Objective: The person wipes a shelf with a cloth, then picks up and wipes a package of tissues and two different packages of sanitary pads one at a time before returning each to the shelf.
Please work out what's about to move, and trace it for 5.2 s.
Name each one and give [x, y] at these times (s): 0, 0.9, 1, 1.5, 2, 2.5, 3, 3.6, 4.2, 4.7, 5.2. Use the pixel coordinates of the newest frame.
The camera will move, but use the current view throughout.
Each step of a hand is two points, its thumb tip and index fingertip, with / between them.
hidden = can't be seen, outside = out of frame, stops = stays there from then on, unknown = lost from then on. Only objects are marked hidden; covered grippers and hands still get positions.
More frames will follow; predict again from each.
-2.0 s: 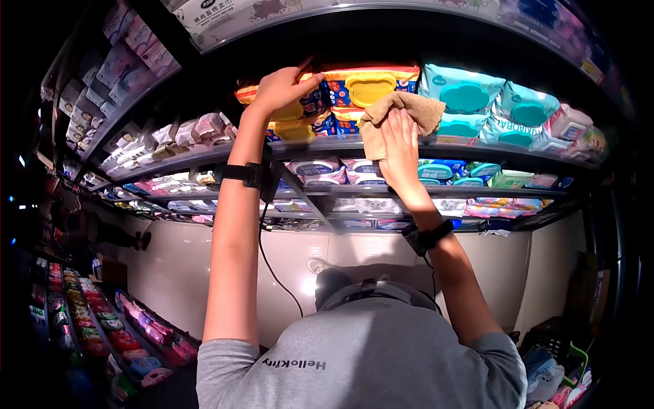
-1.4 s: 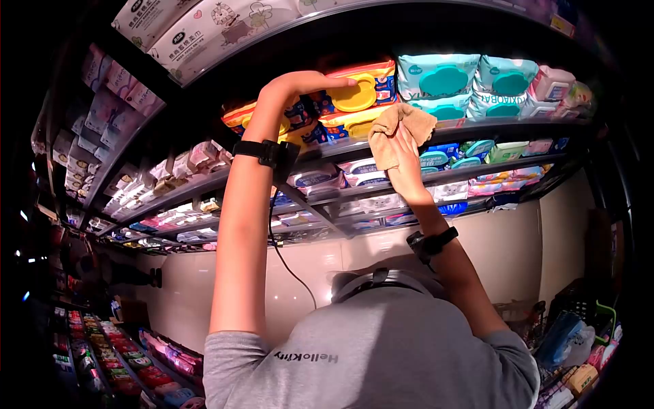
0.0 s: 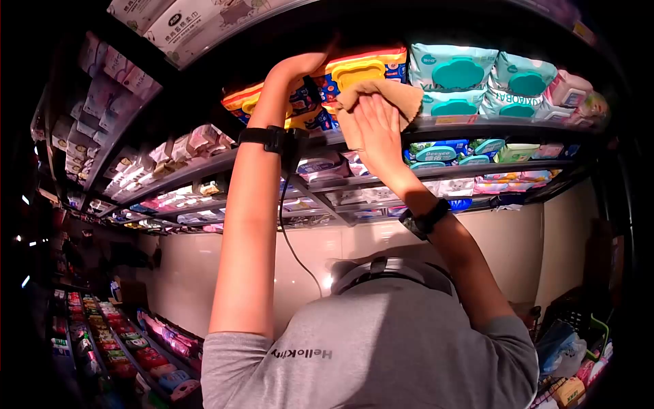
tan cleaning cloth: [378, 107] [380, 111] [391, 114] [359, 128] [303, 140] [277, 147] [272, 157] [281, 164] [217, 168] [163, 169] [153, 189]
gold and white pad package: [162, 152] [162, 152] [162, 152] [162, 152] [162, 152] [162, 152] [162, 152] [158, 149] [160, 185] [165, 204] [163, 200]
left hand: [338, 30]/[336, 38] [347, 53]/[342, 40] [367, 82]/[374, 52] [348, 162]/[345, 136] [286, 160]/[277, 142] [263, 165]/[256, 161] [162, 154]/[148, 141] [158, 158]/[151, 130] [172, 194]/[148, 166] [184, 227]/[149, 186] [177, 215]/[150, 178]
right hand: [363, 133]/[357, 106] [368, 141]/[363, 107] [365, 138]/[366, 106] [330, 152]/[342, 125] [287, 160]/[297, 139] [263, 166]/[274, 142] [268, 158]/[282, 141] [281, 160]/[286, 146] [216, 166]/[225, 149] [160, 193]/[180, 174] [142, 208]/[163, 173]

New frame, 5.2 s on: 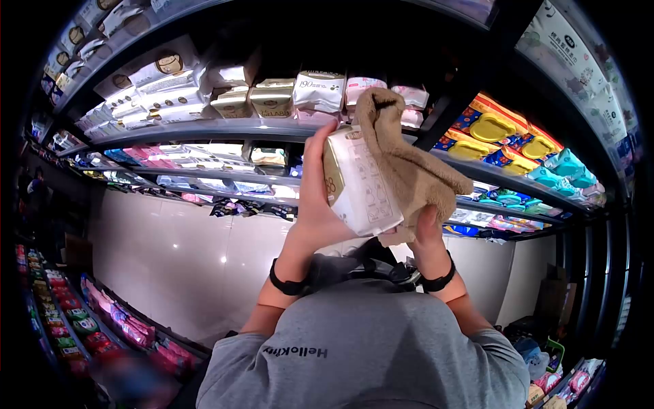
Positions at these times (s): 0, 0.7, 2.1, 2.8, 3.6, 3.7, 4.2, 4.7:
tan cleaning cloth: [409, 164] [336, 182] [384, 164] [349, 171] [371, 222] [371, 215] [375, 190] [388, 185]
gold and white pad package: [360, 182] [315, 208] [323, 171] [330, 189] [350, 198] [339, 182] [326, 171] [314, 141]
left hand: [391, 220]/[328, 120] [340, 235]/[301, 139] [343, 198]/[320, 142] [340, 190]/[333, 158] [363, 220]/[335, 160] [362, 201]/[327, 150] [355, 179]/[308, 139] [339, 154]/[310, 130]
right hand: [440, 212]/[392, 132] [332, 248]/[307, 170] [380, 184]/[379, 152] [341, 203]/[337, 163] [368, 159]/[349, 164] [382, 159]/[355, 154] [359, 184]/[362, 152] [396, 173]/[396, 151]

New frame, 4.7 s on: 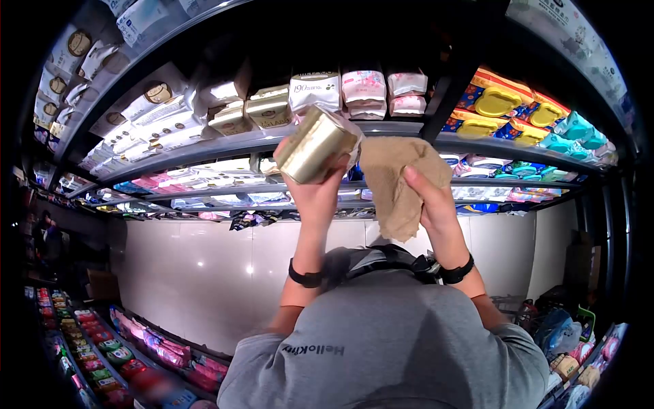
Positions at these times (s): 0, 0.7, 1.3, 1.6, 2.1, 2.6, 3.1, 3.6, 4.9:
tan cleaning cloth: [401, 179] [362, 160] [385, 211] [396, 175] [377, 163] [314, 200] [317, 217] [342, 178] [294, 124]
gold and white pad package: [318, 146] [357, 191] [350, 182] [349, 157] [337, 178] [268, 191] [278, 180] [258, 166] [273, 90]
left hand: [345, 155]/[312, 135] [361, 201]/[341, 173] [367, 210]/[329, 157] [355, 191]/[307, 145] [336, 197]/[340, 148] [227, 198]/[251, 161] [269, 215]/[251, 174] [254, 176]/[230, 156] [264, 98]/[264, 73]
right hand: [406, 167]/[403, 142] [343, 151]/[343, 150] [374, 160]/[354, 161] [371, 186]/[364, 163] [359, 185]/[354, 112] [307, 216]/[289, 196] [297, 195]/[292, 167] [318, 184]/[322, 164] [275, 119]/[282, 87]

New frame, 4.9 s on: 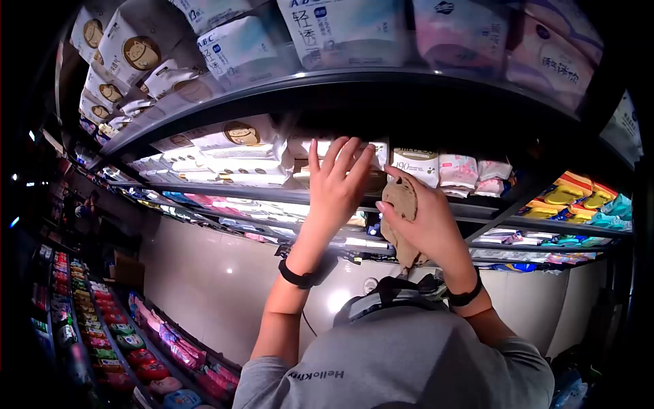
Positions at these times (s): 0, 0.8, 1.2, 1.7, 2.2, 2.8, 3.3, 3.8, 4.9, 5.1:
tan cleaning cloth: [401, 213] [250, 232] [231, 220] [181, 206] [193, 191] [180, 195] [148, 217] [136, 222] [129, 241] [102, 235]
gold and white pad package: [368, 155] [304, 164] stops
white ABC sanitary pad package: hidden [159, 164] [159, 164] [159, 164] [159, 162] [144, 186] [138, 205] [130, 214] [107, 223] [112, 235]
left hand: [363, 167]/[369, 143] [234, 231]/[232, 225] [217, 205]/[214, 194] [160, 167]/[152, 155] [161, 172]/[154, 151] [141, 198]/[144, 176] [129, 207]/[145, 194] [114, 219]/[135, 206] [101, 228]/[109, 211] [105, 238]/[118, 216]
right hand: [383, 205]/[390, 167] [263, 244]/[257, 216] [238, 222]/[242, 205] [179, 207]/[192, 191] [193, 197]/[201, 181] [175, 189]/[188, 182] [145, 231]/[149, 215] [133, 227]/[140, 215] [131, 254]/[122, 243] [104, 243]/[101, 228]

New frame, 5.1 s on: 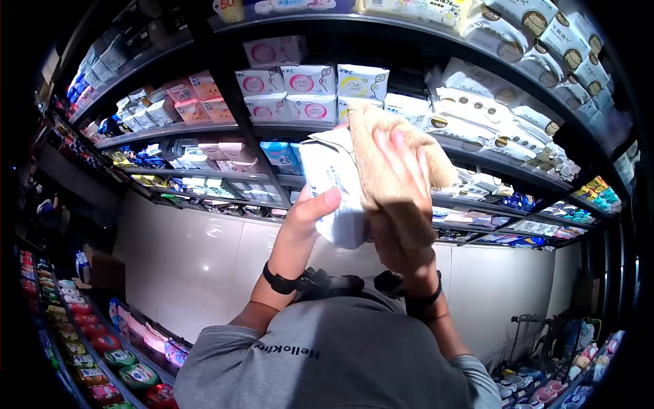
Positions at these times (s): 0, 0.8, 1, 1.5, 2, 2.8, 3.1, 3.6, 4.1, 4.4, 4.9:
tan cleaning cloth: [399, 174] [405, 190] [408, 195] [380, 196] [470, 219] [527, 272] [558, 283] [568, 276] [591, 259] [576, 244] [592, 257]
white ABC sanitary pad package: [335, 186] [346, 157] [338, 171] [333, 182] [424, 204] [510, 247] [544, 268] [558, 248] [556, 236] [551, 231] [571, 244]
left hand: [334, 191]/[347, 139] [310, 163]/[293, 118] [296, 194]/[315, 150] [301, 152]/[342, 139] [383, 189]/[410, 184] [493, 273]/[518, 225] [528, 286]/[572, 232] [553, 262]/[568, 222] [550, 246]/[559, 218] [554, 240]/[560, 216] [562, 264]/[577, 223]
right hand: [362, 203]/[367, 152] [392, 188]/[383, 169] [395, 198]/[388, 179] [361, 234]/[352, 195] [412, 246]/[456, 220] [549, 284]/[539, 254] [557, 295]/[551, 273] [580, 294]/[578, 268] [584, 265]/[589, 239] [557, 250]/[572, 231] [588, 257]/[600, 247]

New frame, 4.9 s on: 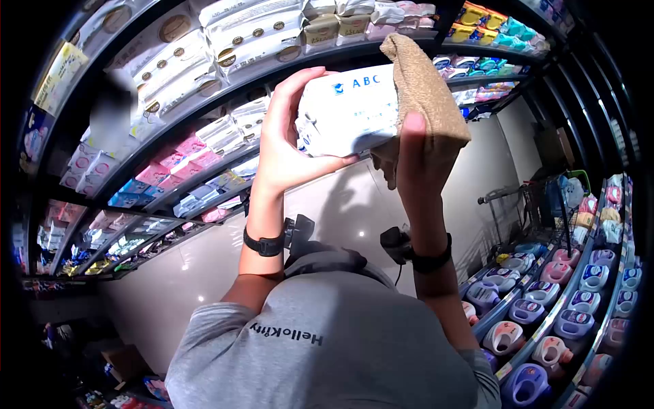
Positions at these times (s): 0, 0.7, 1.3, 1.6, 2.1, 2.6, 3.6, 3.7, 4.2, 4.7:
tan cleaning cloth: [424, 102] [381, 184] [370, 159] [310, 205] [250, 177] [256, 159] [167, 215] [154, 210] [128, 224] [138, 219]
white ABC sanitary pad package: [353, 109] [348, 128] [285, 160] [257, 166] [219, 239] [219, 248] [157, 207] [130, 200] [124, 225] [113, 237]
left hand: [358, 155]/[321, 69] [341, 176]/[253, 77] [288, 187]/[237, 142] [260, 231]/[197, 145] [197, 304]/[185, 164] [186, 269]/[179, 177] [152, 227]/[145, 175] [139, 226]/[134, 179] [129, 243]/[119, 200] [118, 257]/[96, 208]
right hand: [406, 108]/[441, 68] [437, 131]/[405, 111] [374, 167]/[358, 119] [283, 198]/[297, 147] [237, 179]/[225, 167] [223, 167]/[238, 168] [166, 234]/[149, 188] [157, 252]/[139, 204] [128, 253]/[116, 199] [133, 241]/[124, 200]

